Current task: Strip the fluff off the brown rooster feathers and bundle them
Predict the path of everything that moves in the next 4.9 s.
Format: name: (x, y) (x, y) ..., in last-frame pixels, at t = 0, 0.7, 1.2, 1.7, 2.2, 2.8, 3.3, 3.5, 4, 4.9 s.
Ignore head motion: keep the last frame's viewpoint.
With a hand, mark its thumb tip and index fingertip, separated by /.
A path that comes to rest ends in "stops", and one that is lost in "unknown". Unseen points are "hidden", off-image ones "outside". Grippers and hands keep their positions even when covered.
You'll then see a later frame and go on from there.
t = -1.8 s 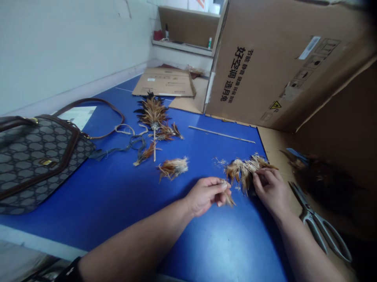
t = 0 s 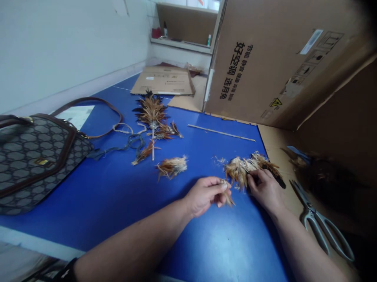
bundle of brown black-tipped feathers: (227, 195) (228, 195) (228, 197) (230, 198) (233, 201) (232, 202) (231, 200) (231, 199) (227, 197) (229, 194)
pile of fluffy cream-brown feathers: (240, 171) (239, 172) (236, 173) (234, 172) (235, 172) (234, 172) (230, 173) stops
left hand: (230, 185)/(229, 188) (231, 187)/(230, 189) (231, 186)/(231, 188) (233, 188)/(232, 190) (236, 191)/(235, 195) (237, 193)/(237, 194) (234, 189)/(235, 191) (234, 189)/(235, 191) (233, 184)/(229, 189) (231, 184)/(229, 188)
right hand: (249, 176)/(250, 174) (251, 177)/(252, 172) (246, 177)/(244, 175) (242, 179)/(242, 171) (241, 180)/(240, 174) (242, 180)/(238, 177) (235, 186)/(231, 177) (233, 189)/(229, 184) (239, 190)/(235, 189) (246, 183)/(244, 183)

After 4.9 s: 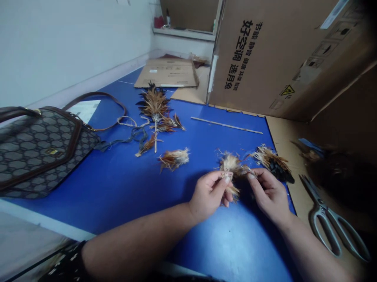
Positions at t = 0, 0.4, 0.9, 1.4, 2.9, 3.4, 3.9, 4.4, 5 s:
right hand: (250, 176)/(248, 176) (239, 186)/(233, 176) (234, 192)/(229, 174) (232, 194)/(228, 182) (238, 188)/(232, 176) (235, 189)/(229, 177) (240, 186)/(235, 183) (235, 188)/(232, 186) (234, 184)/(232, 185)

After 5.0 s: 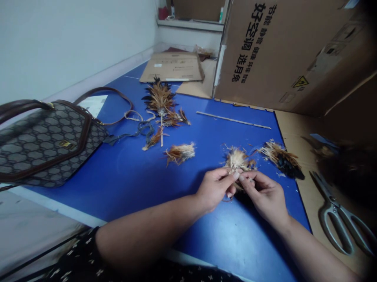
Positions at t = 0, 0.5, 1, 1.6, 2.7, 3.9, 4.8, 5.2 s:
bundle of brown black-tipped feathers: (237, 183) (235, 181) (236, 182) (232, 179) (236, 182) (235, 183) (243, 195) (242, 197)
left hand: (240, 173)/(241, 174) (239, 170)/(238, 174) (239, 171)/(239, 170) (234, 165)/(234, 169) (239, 171)/(235, 179) (235, 169)/(235, 173) (245, 179)/(251, 182) (244, 176)/(247, 184)
right hand: (241, 179)/(239, 180) (244, 179)/(242, 181) (239, 180)/(239, 183) (240, 180)/(239, 185) (246, 179)/(241, 177) (244, 176)/(243, 184) (241, 186)/(232, 175) (241, 184)/(237, 173)

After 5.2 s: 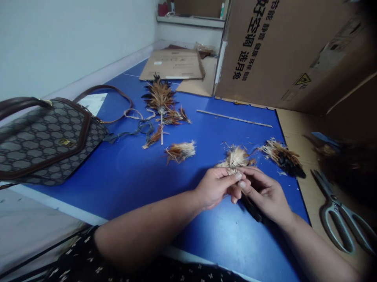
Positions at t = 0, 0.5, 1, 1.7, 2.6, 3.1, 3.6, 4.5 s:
bundle of brown black-tipped feathers: (243, 195) (243, 200) (243, 202) (242, 203) (243, 203) (243, 194) (246, 189) (240, 188)
left hand: (245, 175)/(247, 182) (246, 178)/(245, 190) (250, 181)/(246, 194) (250, 182)/(246, 196) (250, 181)/(246, 197) (246, 178)/(252, 184) (247, 180)/(249, 187) (242, 174)/(237, 185)
right hand: (242, 182)/(237, 171) (246, 180)/(243, 177) (246, 179)/(245, 181) (246, 181)/(239, 177) (248, 184)/(235, 176) (242, 186)/(232, 171) (246, 183)/(236, 193) (242, 186)/(236, 196)

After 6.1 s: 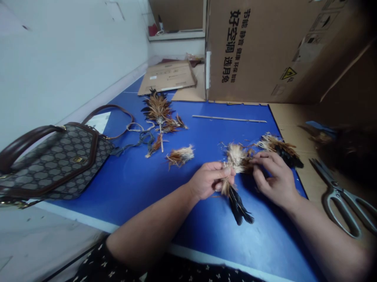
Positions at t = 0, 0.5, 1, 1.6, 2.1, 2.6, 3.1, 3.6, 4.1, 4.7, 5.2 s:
bundle of brown black-tipped feathers: (233, 197) (233, 196) (236, 192) (240, 191) (238, 185) stops
small tuft of brown feathers: hidden (245, 163) (250, 163) (244, 171) (247, 171) (249, 173) (251, 167) (252, 174) (255, 181) stops
left hand: (232, 169)/(233, 175) (233, 169)/(233, 175) (233, 168)/(234, 173) (239, 173)/(237, 177) (236, 170)/(230, 179) (240, 173)/(232, 182) (239, 172)/(231, 180) (238, 171)/(230, 180) (240, 173)/(232, 181) (238, 171)/(232, 181) (240, 173)/(241, 174)
right hand: (255, 168)/(251, 164) (243, 172)/(239, 170) (249, 165)/(248, 165) (245, 168)/(243, 163) (243, 171)/(241, 168) (242, 172)/(241, 173) (246, 166)/(247, 174) (240, 172)/(240, 173) (241, 172)/(240, 175) (240, 172)/(241, 175) (238, 174)/(239, 178)

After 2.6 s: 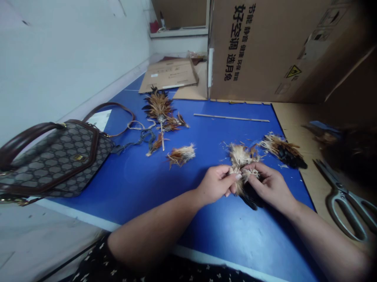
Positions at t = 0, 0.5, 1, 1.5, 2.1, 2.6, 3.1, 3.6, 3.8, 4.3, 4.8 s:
small tuft of brown feathers: (252, 174) (254, 167) (255, 174) (259, 182) stops
left hand: (243, 174)/(234, 182) (241, 173)/(233, 180) (241, 171)/(233, 180) (243, 173)/(234, 181) (240, 171)/(235, 181) (243, 173)/(244, 174) (241, 172)/(238, 178) (239, 172)/(235, 179) (238, 168)/(233, 177) (241, 170)/(239, 177) (240, 170)/(233, 179)
right hand: (245, 173)/(244, 173) (249, 167)/(249, 174) (243, 173)/(242, 174) (243, 173)/(242, 175) (243, 172)/(244, 175) (240, 174)/(241, 178) (243, 173)/(241, 171) (241, 175)/(240, 174) (240, 176)/(240, 178) (237, 178)/(239, 181) (240, 176)/(241, 175)

